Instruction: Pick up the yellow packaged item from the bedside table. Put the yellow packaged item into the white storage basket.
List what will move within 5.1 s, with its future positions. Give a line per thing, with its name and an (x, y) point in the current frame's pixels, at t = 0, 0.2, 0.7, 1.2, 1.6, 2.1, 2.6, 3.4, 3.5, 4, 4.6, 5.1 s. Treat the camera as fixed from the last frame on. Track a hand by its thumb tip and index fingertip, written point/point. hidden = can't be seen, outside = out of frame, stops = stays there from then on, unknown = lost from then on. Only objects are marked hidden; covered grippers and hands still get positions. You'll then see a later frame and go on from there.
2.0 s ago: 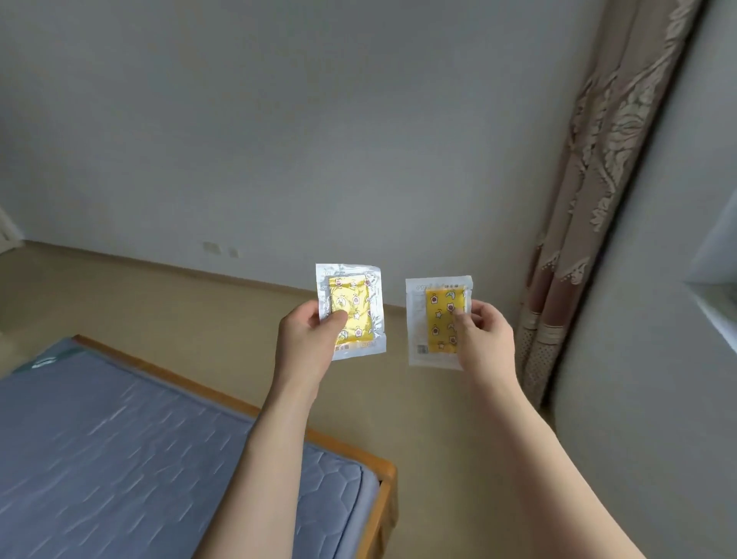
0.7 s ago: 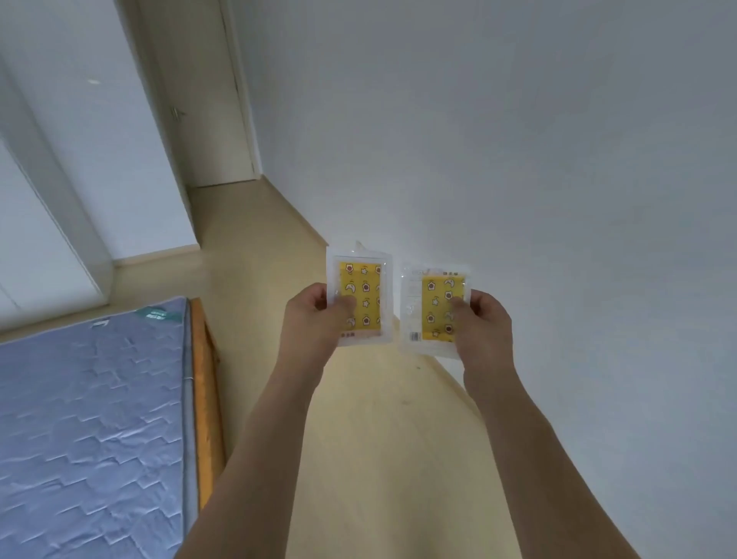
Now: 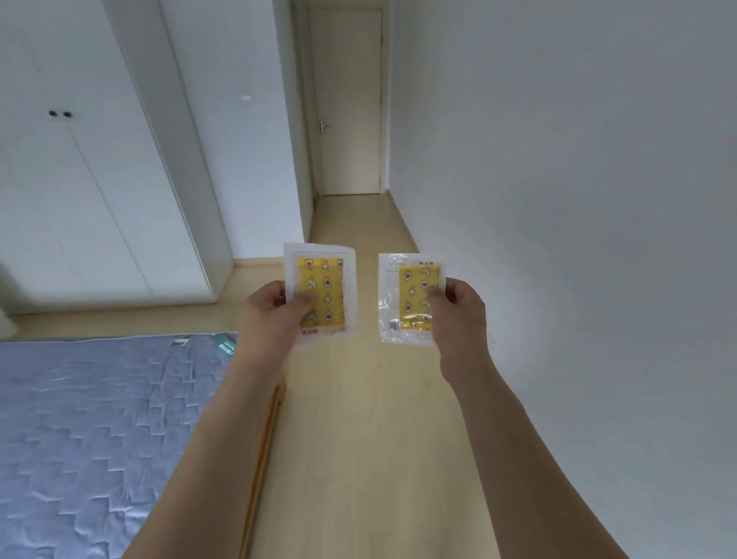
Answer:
yellow patterned packet: (321, 293) (295, 261) (287, 191) (265, 165) (226, 169) (161, 163) (57, 156) outside outside outside outside outside
yellow patterned packet: (415, 297) (371, 256) (329, 186) (303, 156) (260, 155) (198, 146) (106, 134) outside outside outside outside outside
left hand: (312, 295)/(315, 288) (288, 259)/(290, 253) (282, 186)/(283, 181) (266, 159)/(266, 159) (228, 160)/(227, 159) (167, 153)/(165, 152) (71, 142)/(65, 142) outside outside outside outside outside
right hand: (434, 290)/(425, 285) (382, 247)/(374, 243) (336, 176)/(330, 172) (308, 151)/(305, 152) (265, 150)/(262, 151) (202, 143)/(199, 145) (108, 135)/(105, 137) outside outside outside outside outside

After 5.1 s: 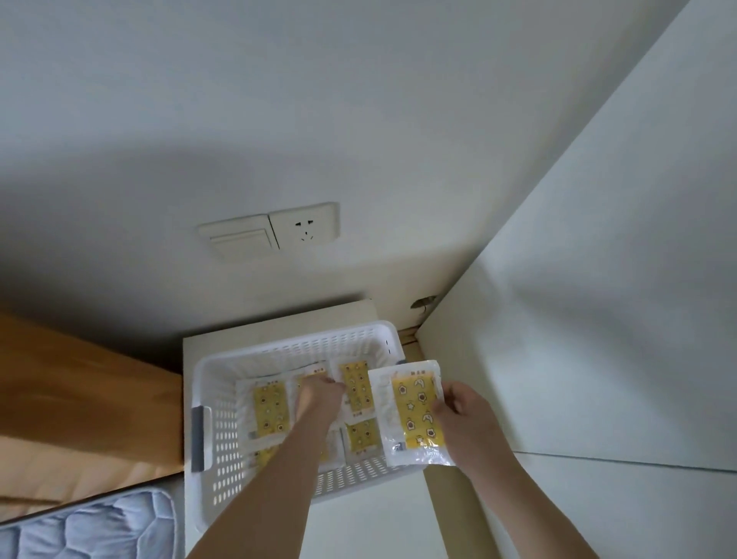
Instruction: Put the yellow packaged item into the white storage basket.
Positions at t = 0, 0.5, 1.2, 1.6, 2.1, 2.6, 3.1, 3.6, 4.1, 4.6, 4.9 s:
yellow patterned packet: (413, 411) (349, 420) (364, 422) (369, 513) hidden hidden hidden hidden hidden hidden hidden
left hand: (340, 385)/(341, 383) (324, 425)/(326, 431) (332, 415)/(332, 425) (254, 428)/(251, 393) unknown
right hand: (435, 400)/(422, 404) (375, 411)/(364, 419) (381, 415)/(371, 388) (339, 447)/(329, 395) unknown

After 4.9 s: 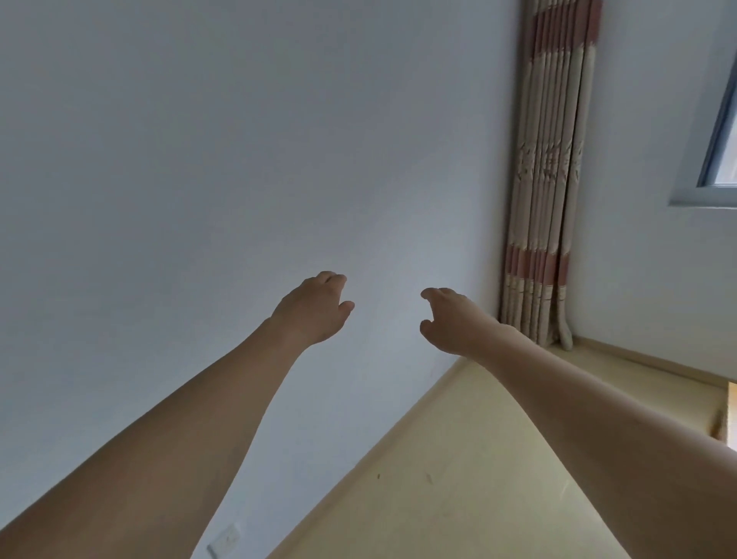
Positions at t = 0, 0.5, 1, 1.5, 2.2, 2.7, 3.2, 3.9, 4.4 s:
left hand: (350, 296)/(342, 275) (459, 226)/(457, 214) (574, 202)/(572, 196) (659, 171)/(661, 161) outside outside outside outside outside
right hand: (433, 321)/(429, 303) (506, 246)/(506, 234) (618, 218)/(626, 208) (698, 187)/(709, 179) outside outside outside outside unknown

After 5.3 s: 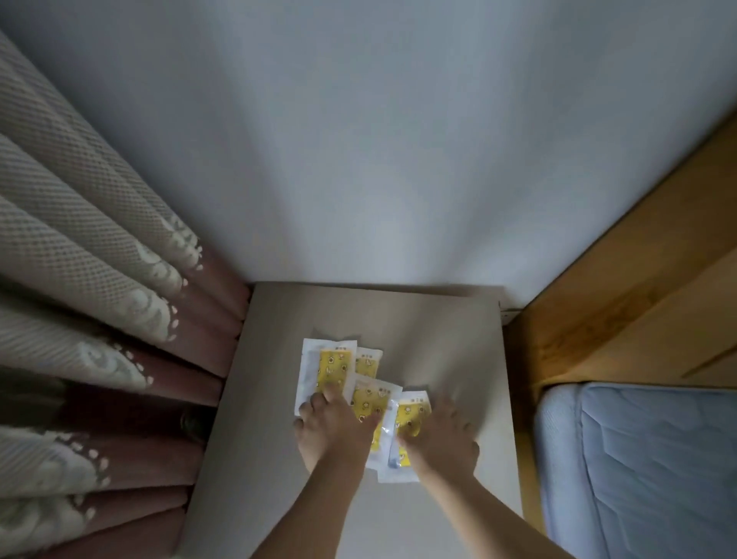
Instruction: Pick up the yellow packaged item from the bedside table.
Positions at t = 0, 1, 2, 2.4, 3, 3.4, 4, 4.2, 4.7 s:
yellow patterned packet: (408, 433) outside hidden hidden hidden hidden hidden hidden hidden
left hand: (383, 405)/(328, 387) outside unknown
right hand: (408, 425)/(439, 406) outside unknown

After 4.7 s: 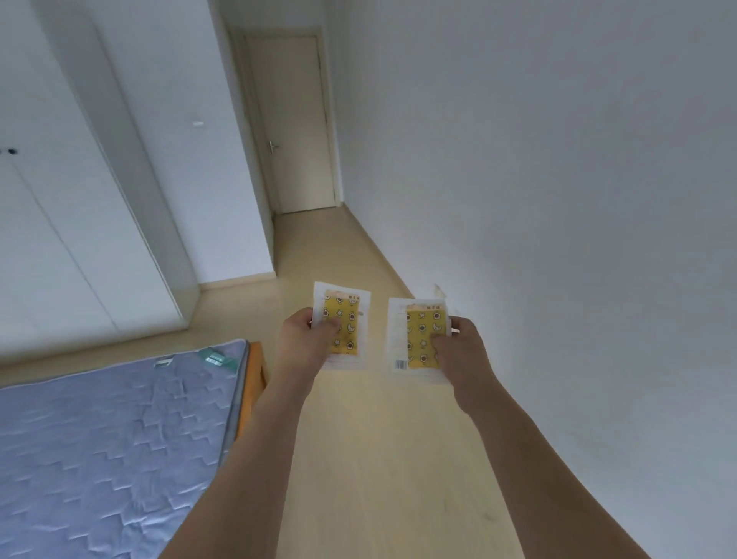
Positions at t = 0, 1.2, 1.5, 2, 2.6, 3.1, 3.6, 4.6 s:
yellow patterned packet: (341, 325) (242, 194) (214, 179) (147, 190) (68, 193) outside outside outside
yellow patterned packet: (421, 339) (274, 190) (246, 174) (173, 181) (93, 183) (16, 186) outside outside
left hand: (336, 323)/(340, 320) (238, 189)/(241, 188) (213, 176)/(213, 177) (145, 190)/(144, 189) (65, 194)/(61, 194) outside outside outside
right hand: (439, 339)/(437, 320) (278, 184)/(277, 181) (250, 171)/(248, 168) (178, 179)/(172, 177) (96, 184)/(89, 182) (15, 187)/(9, 186) outside outside

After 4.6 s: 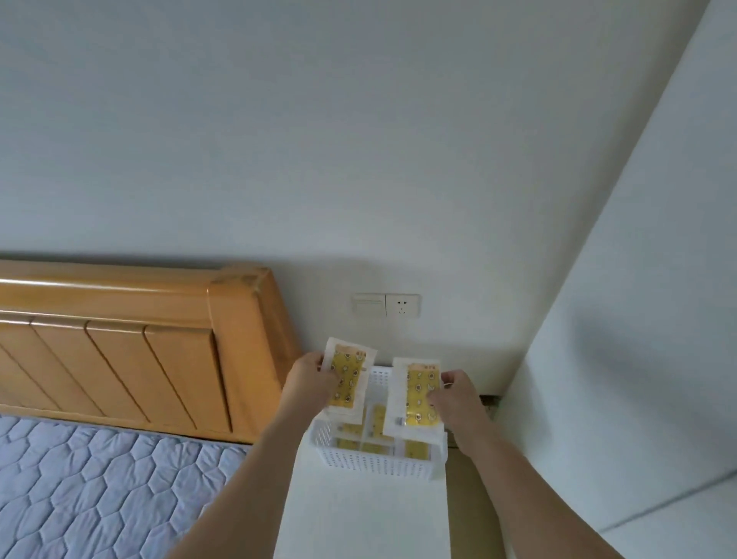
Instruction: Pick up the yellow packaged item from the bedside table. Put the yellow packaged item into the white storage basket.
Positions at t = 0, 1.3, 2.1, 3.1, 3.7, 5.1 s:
yellow patterned packet: (347, 379) (349, 417) hidden hidden hidden hidden
yellow patterned packet: (418, 398) (372, 419) hidden hidden hidden hidden
left hand: (332, 375)/(339, 366) (320, 394)/(319, 389) unknown
right hand: (432, 397)/(430, 383) (376, 392)/(376, 376) outside unknown

